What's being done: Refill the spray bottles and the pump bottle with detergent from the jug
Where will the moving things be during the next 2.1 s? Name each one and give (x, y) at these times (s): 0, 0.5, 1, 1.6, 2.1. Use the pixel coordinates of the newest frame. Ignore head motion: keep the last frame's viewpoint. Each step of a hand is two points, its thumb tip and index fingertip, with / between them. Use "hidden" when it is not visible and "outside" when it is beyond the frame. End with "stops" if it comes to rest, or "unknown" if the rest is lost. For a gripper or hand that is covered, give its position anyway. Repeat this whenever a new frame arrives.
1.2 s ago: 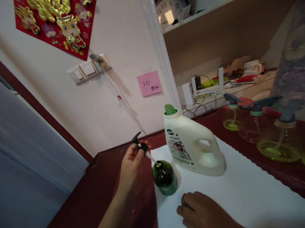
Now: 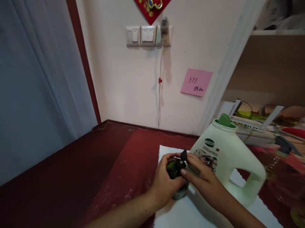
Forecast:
right hand: (181, 169)/(175, 159) (180, 169)/(178, 161) (179, 169)/(179, 161) (178, 169)/(181, 160) (178, 169)/(178, 163)

